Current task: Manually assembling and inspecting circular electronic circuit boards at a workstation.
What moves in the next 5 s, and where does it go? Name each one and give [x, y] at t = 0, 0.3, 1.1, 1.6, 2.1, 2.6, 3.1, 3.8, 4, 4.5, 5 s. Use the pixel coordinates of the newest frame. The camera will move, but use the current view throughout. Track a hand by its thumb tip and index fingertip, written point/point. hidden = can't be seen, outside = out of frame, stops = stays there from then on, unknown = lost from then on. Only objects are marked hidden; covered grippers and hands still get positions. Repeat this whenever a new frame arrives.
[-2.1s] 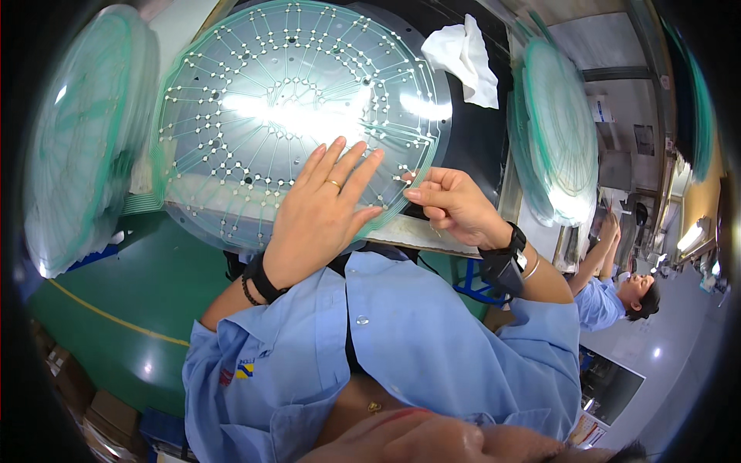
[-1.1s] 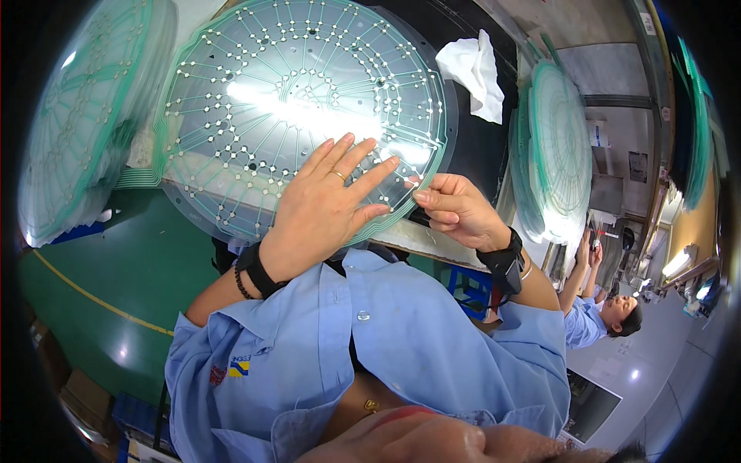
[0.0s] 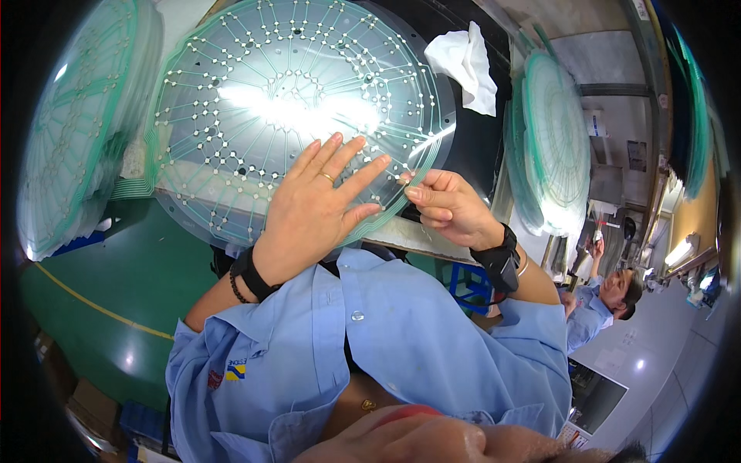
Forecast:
round translucent green circuit sheet: [294, 98] [293, 102] [293, 116] [295, 43] [410, 27] [395, 21] [386, 17] [383, 14] [383, 18] stops
left hand: [372, 208]/[385, 161] [369, 215]/[386, 173] [184, 244]/[192, 191] [263, 181]/[272, 155] outside outside outside outside outside outside outside
right hand: [416, 190]/[399, 181] [439, 182]/[433, 158] [436, 123]/[443, 91] [516, 77]/[445, 83] [495, 83]/[506, 64] [483, 84]/[488, 66] [493, 88]/[488, 70] [499, 92]/[495, 70] [499, 94]/[494, 70] [508, 92]/[484, 67] [507, 93]/[483, 73]

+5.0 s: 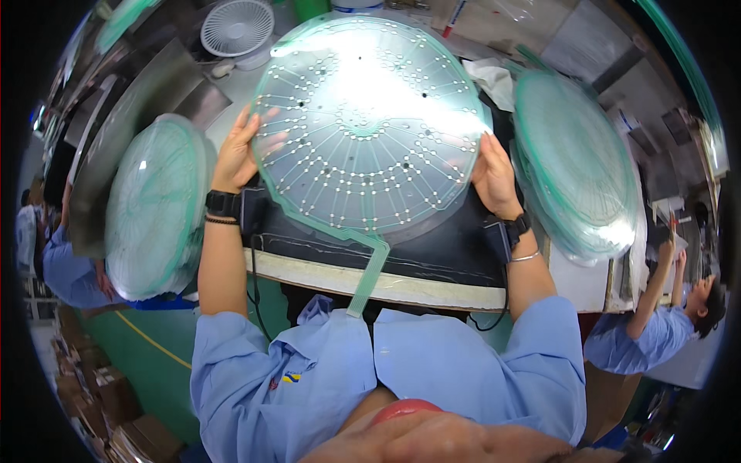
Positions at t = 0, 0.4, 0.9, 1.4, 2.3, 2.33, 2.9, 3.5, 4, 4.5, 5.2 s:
round translucent green circuit sheet: [364, 116] [357, 113] [364, 118] [371, 113] [375, 109] [375, 110] [373, 112] [373, 97] [368, 87] [158, 194] [135, 204]
left hand: [253, 118]/[261, 100] [249, 118]/[257, 100] [249, 117]/[261, 99] [245, 118]/[261, 102] [261, 134]/[269, 122] [261, 134]/[269, 123] [259, 123]/[268, 111] [249, 116]/[256, 101] [286, 179]/[291, 177] [110, 250]/[115, 253] [86, 270]/[86, 269]
right hand: [490, 134]/[465, 124] [489, 131]/[461, 121] [477, 137]/[461, 126] [477, 134]/[468, 115] [480, 140]/[471, 121] [480, 140]/[470, 121] [478, 138]/[466, 126] [485, 134]/[476, 113] [467, 146]/[465, 117] [417, 171]/[407, 157] [411, 178]/[402, 169]

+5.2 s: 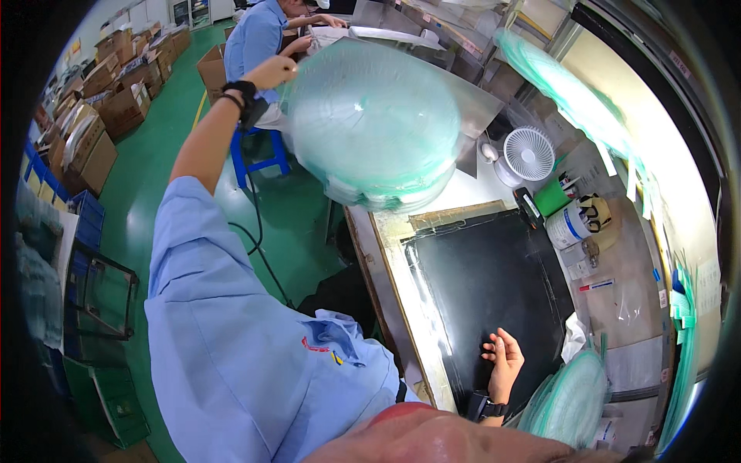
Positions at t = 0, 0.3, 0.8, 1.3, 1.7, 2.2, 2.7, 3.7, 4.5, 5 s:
round translucent green circuit sheet: [368, 118] [373, 159] [380, 136] stops
round translucent green circuit sheet: [567, 403] [567, 403] [567, 403] [567, 403] [565, 419] [471, 331] [466, 325] [450, 330] [441, 338] [442, 339]
left hand: [297, 72]/[296, 71] [326, 152]/[339, 135] [342, 140]/[348, 121] [360, 180]/[368, 155] [420, 266]/[435, 249] [423, 296]/[445, 277] [410, 251]/[427, 238] [523, 278]/[533, 271] [543, 259]/[540, 264] [543, 265]/[537, 270]
right hand: [501, 339]/[500, 330] [498, 339]/[496, 331] [493, 341]/[491, 332] [520, 371]/[530, 358] [516, 458]/[535, 447] [443, 391]/[460, 380] [505, 412]/[514, 404] [525, 287]/[535, 286] [532, 285]/[534, 281] [531, 285]/[540, 277]

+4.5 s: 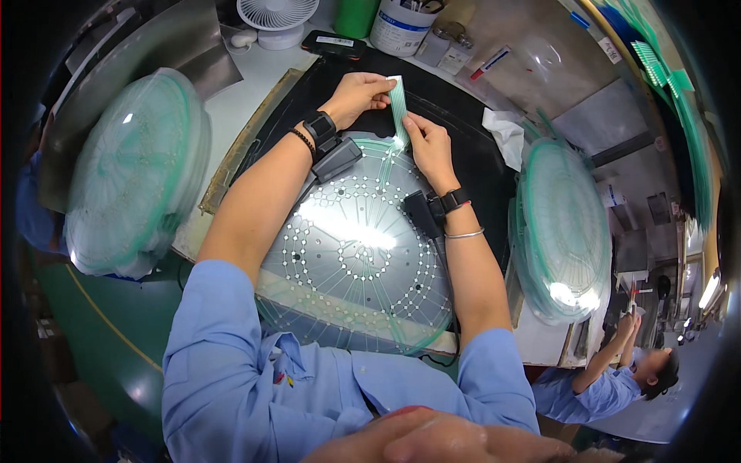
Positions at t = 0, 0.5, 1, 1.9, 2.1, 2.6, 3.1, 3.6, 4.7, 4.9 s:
round translucent green circuit sheet: [365, 249] [365, 250] [365, 252] [369, 229] [379, 205] [380, 157] [380, 159] [376, 149] [287, 299] [287, 299]
left hand: [394, 84]/[396, 90] [399, 92]/[399, 100] [395, 89]/[394, 100] [290, 119]/[297, 113] [283, 125]/[296, 112] [261, 106]/[272, 93] stops
right hand: [406, 122]/[405, 113] [404, 123]/[407, 105] [410, 139]/[401, 134] [442, 130]/[443, 134] [490, 135]/[478, 143] [470, 218]/[468, 188] [461, 243]/[464, 186] [455, 238]/[455, 191] [469, 189]/[461, 177] [466, 193]/[459, 180]

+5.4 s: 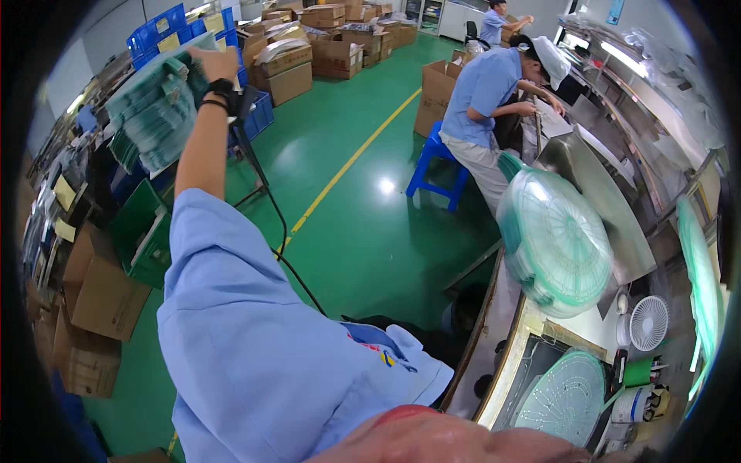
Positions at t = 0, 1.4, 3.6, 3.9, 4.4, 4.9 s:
left hand: [221, 47]/[190, 50] [384, 98]/[376, 82] [411, 376]/[418, 375] [420, 362]/[429, 349] [414, 365]/[418, 362] [411, 384]/[417, 387]
right hand: outside outside outside outside outside [382, 444]/[387, 441]

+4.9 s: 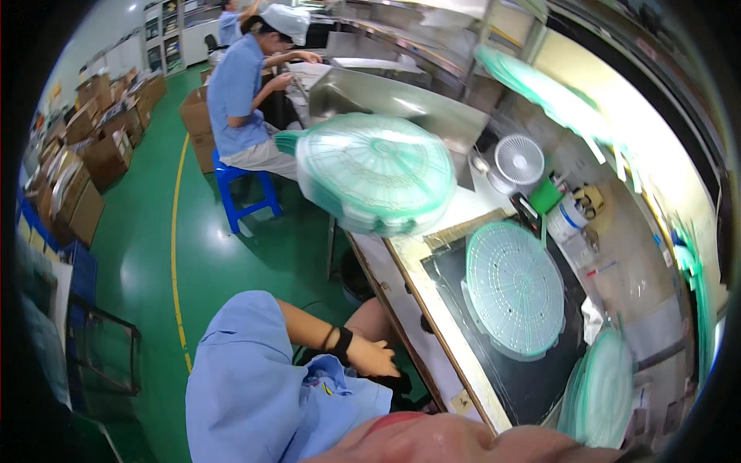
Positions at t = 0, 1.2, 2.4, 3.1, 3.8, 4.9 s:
round translucent green circuit sheet: [515, 287] [481, 328] [481, 341] [483, 344] [486, 344] [504, 325]
left hand: [383, 375]/[389, 372] [524, 256]/[516, 234] [532, 234]/[528, 239] [533, 223]/[532, 235] [535, 226]/[534, 232] [540, 210]/[540, 213]
right hand: [425, 425]/[425, 419] [486, 380]/[495, 363] [533, 255]/[535, 248] [534, 266]/[532, 263] [538, 269]/[534, 265] [571, 344]/[565, 339]

